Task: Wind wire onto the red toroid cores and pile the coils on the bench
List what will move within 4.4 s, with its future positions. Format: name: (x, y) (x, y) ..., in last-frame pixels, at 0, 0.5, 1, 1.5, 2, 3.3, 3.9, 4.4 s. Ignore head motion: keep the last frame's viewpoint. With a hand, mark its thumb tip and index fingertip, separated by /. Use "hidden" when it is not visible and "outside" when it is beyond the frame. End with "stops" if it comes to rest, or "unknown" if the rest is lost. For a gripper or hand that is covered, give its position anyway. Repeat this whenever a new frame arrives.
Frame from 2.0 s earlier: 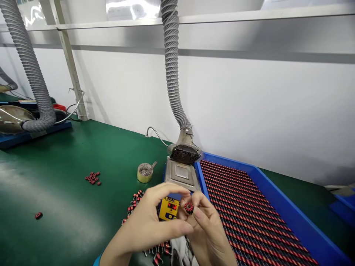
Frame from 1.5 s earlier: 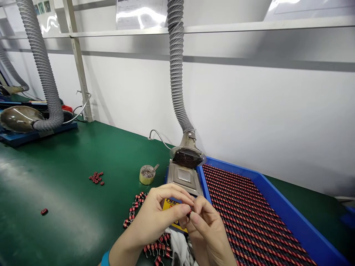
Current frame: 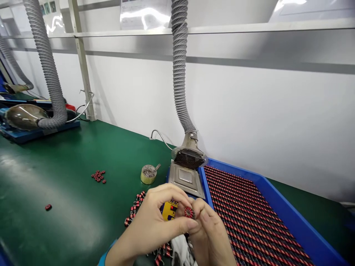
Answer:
red toroid coil: (189, 213) (103, 195) hidden hidden hidden hidden hidden hidden
red toroid coil: hidden (119, 263) (119, 263) (123, 258) (237, 244) (211, 220) (208, 223) (203, 218)
left hand: (200, 223)/(194, 215) (111, 192)/(109, 191) (107, 198)/(105, 196) (121, 264)/(121, 260) (221, 229)/(214, 220) (209, 221)/(205, 222) (211, 229)/(201, 225) (213, 229)/(200, 221)

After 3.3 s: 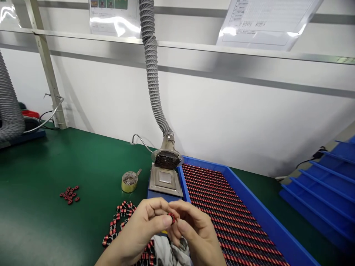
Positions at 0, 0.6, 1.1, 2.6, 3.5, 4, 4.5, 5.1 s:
left hand: (177, 219)/(177, 220) (180, 226)/(174, 224) (182, 225)/(173, 220) (173, 211)/(173, 214) (170, 215)/(172, 215) (175, 213)/(176, 215) (181, 231)/(182, 216) (179, 230)/(172, 223)
right hand: (180, 215)/(173, 204) (195, 201)/(193, 221) (174, 216)/(171, 221) (180, 214)/(176, 220) (181, 215)/(179, 223) (195, 215)/(191, 214) (185, 221)/(184, 227) (180, 220)/(177, 227)

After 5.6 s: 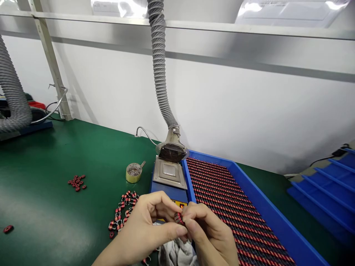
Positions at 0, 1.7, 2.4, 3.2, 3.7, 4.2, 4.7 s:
left hand: (195, 235)/(180, 217) (183, 211)/(181, 216) (183, 209)/(181, 213) (181, 220)/(176, 215) (188, 220)/(179, 216) (186, 215)/(179, 213) (184, 213)/(179, 212)
right hand: (188, 213)/(182, 227) (187, 210)/(180, 225) (185, 207)/(181, 222) (182, 212)/(174, 206) (203, 207)/(194, 216) (185, 210)/(180, 220) (188, 212)/(182, 219)

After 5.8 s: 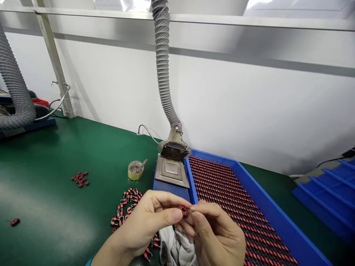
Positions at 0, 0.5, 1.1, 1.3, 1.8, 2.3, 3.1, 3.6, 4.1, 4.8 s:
red toroid coil: (184, 211) (184, 218) (176, 215) (174, 214) (168, 212) (167, 211) (167, 210) hidden hidden hidden
left hand: (188, 209)/(193, 207) (192, 224)/(185, 224) (195, 219)/(186, 220) (178, 210)/(181, 221) (172, 203)/(180, 217) (169, 208)/(179, 218) (168, 200)/(175, 215) (169, 203)/(178, 217) (174, 203)/(181, 218) (174, 206)/(182, 217)
right hand: (194, 207)/(191, 210) (190, 217)/(177, 208) (179, 214)/(185, 220) (197, 209)/(196, 214) (185, 211)/(186, 206) (188, 205)/(183, 222) (185, 206)/(183, 207) (195, 206)/(186, 225) (187, 204)/(181, 214) (192, 200)/(189, 228)

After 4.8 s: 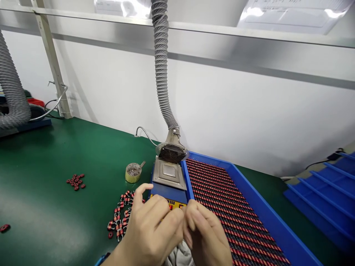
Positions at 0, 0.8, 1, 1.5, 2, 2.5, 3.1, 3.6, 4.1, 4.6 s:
red toroid coil: hidden (168, 215) (169, 214) (170, 213) (171, 211) (173, 210) (175, 208) (168, 217) (167, 215) (170, 209)
left hand: (173, 208)/(181, 219) (172, 209)/(179, 225) (174, 211)/(179, 224) (181, 206)/(181, 215) (155, 190)/(158, 200) (174, 206)/(177, 213) (175, 208)/(176, 209) (176, 208)/(176, 209) (171, 205)/(172, 203) (157, 195)/(162, 194)
right hand: (191, 203)/(187, 231) (186, 215)/(181, 212) (184, 215)/(180, 219) (177, 213)/(182, 206) (174, 209)/(173, 205) (174, 208)/(174, 203) (179, 203)/(179, 200) (172, 212)/(179, 216) (173, 213)/(182, 220) (170, 207)/(175, 203)

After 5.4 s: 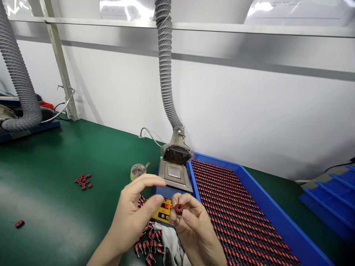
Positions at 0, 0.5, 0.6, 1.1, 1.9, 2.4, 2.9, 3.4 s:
red toroid coil: (179, 210) (174, 210) (176, 209) (176, 209) (85, 196) stops
red toroid coil: (117, 237) (117, 237) (117, 237) (117, 237) (117, 237) (117, 237) (116, 239) (177, 240)
left hand: (163, 192)/(168, 188) (170, 192)/(167, 195) (161, 185)/(160, 187) (180, 213)/(187, 209) (84, 199)/(83, 195) (113, 240)/(114, 234) (116, 237)/(117, 238) (163, 218)/(155, 212)
right hand: (183, 209)/(181, 204) (180, 211)/(179, 205) (181, 209)/(180, 203) (180, 201)/(182, 205) (211, 210)/(206, 218) (213, 216)/(207, 226) (200, 218)/(194, 233) (184, 209)/(176, 208)

